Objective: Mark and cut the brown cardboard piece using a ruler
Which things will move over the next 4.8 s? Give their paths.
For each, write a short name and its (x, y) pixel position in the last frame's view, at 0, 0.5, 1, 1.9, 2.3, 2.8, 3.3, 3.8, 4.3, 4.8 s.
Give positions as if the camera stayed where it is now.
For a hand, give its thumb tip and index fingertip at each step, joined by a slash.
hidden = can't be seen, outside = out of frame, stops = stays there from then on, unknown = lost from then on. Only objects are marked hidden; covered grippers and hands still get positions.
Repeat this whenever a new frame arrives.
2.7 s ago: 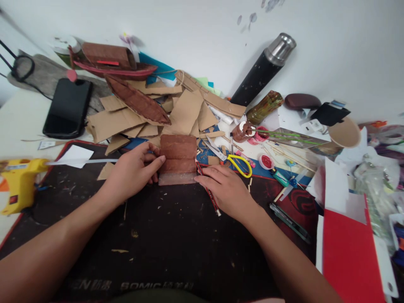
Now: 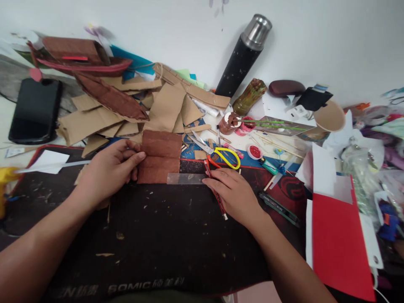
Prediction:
clear plastic ruler: (196, 179) (197, 178) (196, 178) (196, 178) (196, 178) (196, 178) (200, 169) (208, 167) (214, 168) (214, 168)
red pencil: (216, 192) (215, 191) (215, 192) (215, 192) (216, 192) (216, 192) (221, 187) (224, 183) (200, 185) (197, 183)
right hand: (214, 185)/(201, 181) (213, 184)/(201, 180) (213, 184)/(201, 181) (212, 184)/(201, 181) (212, 185)/(201, 181) (212, 184)/(201, 181) (216, 179)/(207, 174) (221, 175)/(211, 169) (187, 172)/(179, 180) (185, 168)/(179, 180)

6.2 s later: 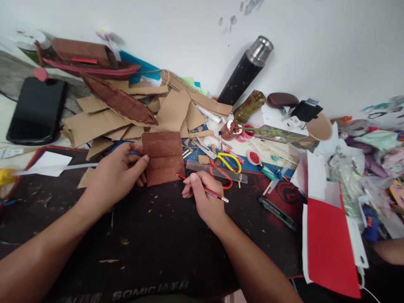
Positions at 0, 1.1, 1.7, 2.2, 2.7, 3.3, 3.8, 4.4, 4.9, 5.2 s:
red pencil: (203, 188) (186, 191) (187, 191) (184, 187) (185, 188) (186, 189) (185, 189) (185, 190) (185, 190) (197, 187)
right hand: (192, 173)/(184, 184) (171, 178)/(164, 190) (172, 178)/(164, 189) (170, 175)/(162, 185) (170, 176)/(163, 187) (170, 177)/(164, 188) (170, 178)/(164, 189) (170, 178)/(163, 189) (170, 178)/(164, 190) (185, 173)/(177, 184)

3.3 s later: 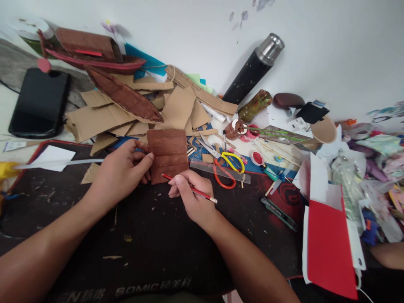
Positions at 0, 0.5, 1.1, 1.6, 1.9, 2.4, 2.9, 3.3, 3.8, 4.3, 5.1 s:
red pencil: (190, 188) (190, 188) (190, 189) (190, 189) (202, 186) (208, 183) stops
right hand: (175, 175)/(168, 186) (175, 176)/(168, 187) (175, 177)/(167, 188) (175, 177)/(168, 188) (191, 172)/(181, 182) (199, 168)/(190, 178) (197, 168)/(189, 178) (198, 168)/(189, 178) (198, 168)/(188, 178) (197, 168)/(188, 179) (198, 169)/(190, 182)

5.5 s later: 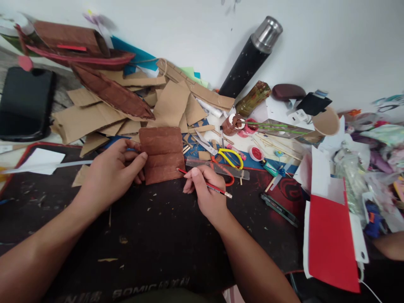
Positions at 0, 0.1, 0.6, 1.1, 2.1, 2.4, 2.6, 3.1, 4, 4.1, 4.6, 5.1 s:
clear plastic ruler: (218, 168) (218, 168) (218, 168) (218, 168) (218, 168) (218, 168) (218, 168) (218, 168) (218, 168) (218, 168) (218, 168) (200, 162)
red pencil: (205, 183) (203, 182) (203, 181) (205, 183) (205, 183) (213, 181) (220, 183) (224, 186) (221, 187) (220, 187) (224, 190) (223, 172)
right hand: (192, 168)/(184, 179) (192, 167)/(183, 179) (192, 166)/(183, 177) (192, 167)/(185, 179) (192, 168)/(186, 181) (205, 165)/(194, 176) (211, 165)/(198, 174) (216, 167)/(201, 175) (212, 170)/(199, 176) (212, 169)/(199, 176) (206, 177)/(197, 175) (209, 173)/(208, 162)

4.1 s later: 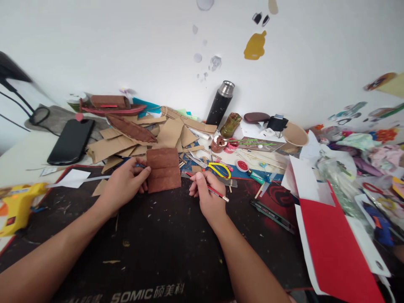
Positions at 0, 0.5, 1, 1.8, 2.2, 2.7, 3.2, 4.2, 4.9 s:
brown rectangular cardboard piece: (163, 170) (164, 169) (163, 169) (164, 170) (162, 170) (167, 180) (172, 187) (167, 174) (171, 217)
clear plastic ruler: (218, 181) (218, 181) (196, 178) (197, 179) (201, 176) (208, 174) (207, 189) (209, 191) (209, 193)
red pencil: (207, 187) (210, 188) (213, 180) (212, 183) (214, 183) (215, 186) (215, 184) (218, 187) (218, 189)
left hand: (154, 167)/(148, 168) (154, 167)/(149, 168) (153, 167)/(148, 169) (154, 166)/(148, 169) (155, 165)/(149, 167) (156, 177)/(149, 174) (180, 241)/(184, 231) (166, 193)/(162, 161) (158, 243)/(169, 194)
right hand: (198, 171)/(191, 181) (195, 178)/(188, 178) (201, 182)/(200, 173) (205, 181)/(203, 179) (207, 179)/(205, 181) stops

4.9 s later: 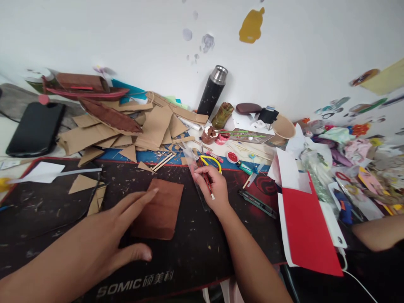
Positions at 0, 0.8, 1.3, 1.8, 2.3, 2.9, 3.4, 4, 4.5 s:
brown rectangular cardboard piece: (159, 210) (165, 209) (169, 205) (164, 180) stops
clear plastic ruler: (198, 184) (197, 183) (198, 183) (198, 184) (195, 185) (180, 191) (172, 190) (177, 199) (174, 197)
red pencil: (207, 181) (206, 180) (206, 182) (205, 182) (202, 182) (192, 191) (190, 191) (209, 193) (205, 198)
left hand: (146, 236)/(156, 187) (162, 215)/(188, 218) (165, 215)/(189, 213) (149, 179)/(183, 179) (142, 177)/(141, 167) (141, 182)/(148, 167) (143, 178)/(143, 176) (127, 201)/(134, 198) (132, 221)/(150, 213)
right hand: (197, 174)/(195, 175) (196, 174)/(194, 176) (195, 175)/(193, 176) (195, 175)/(194, 177) (193, 175)/(191, 177) (178, 188)/(176, 192) (176, 189)/(174, 190) (198, 188)/(194, 188) (193, 188)/(187, 189)

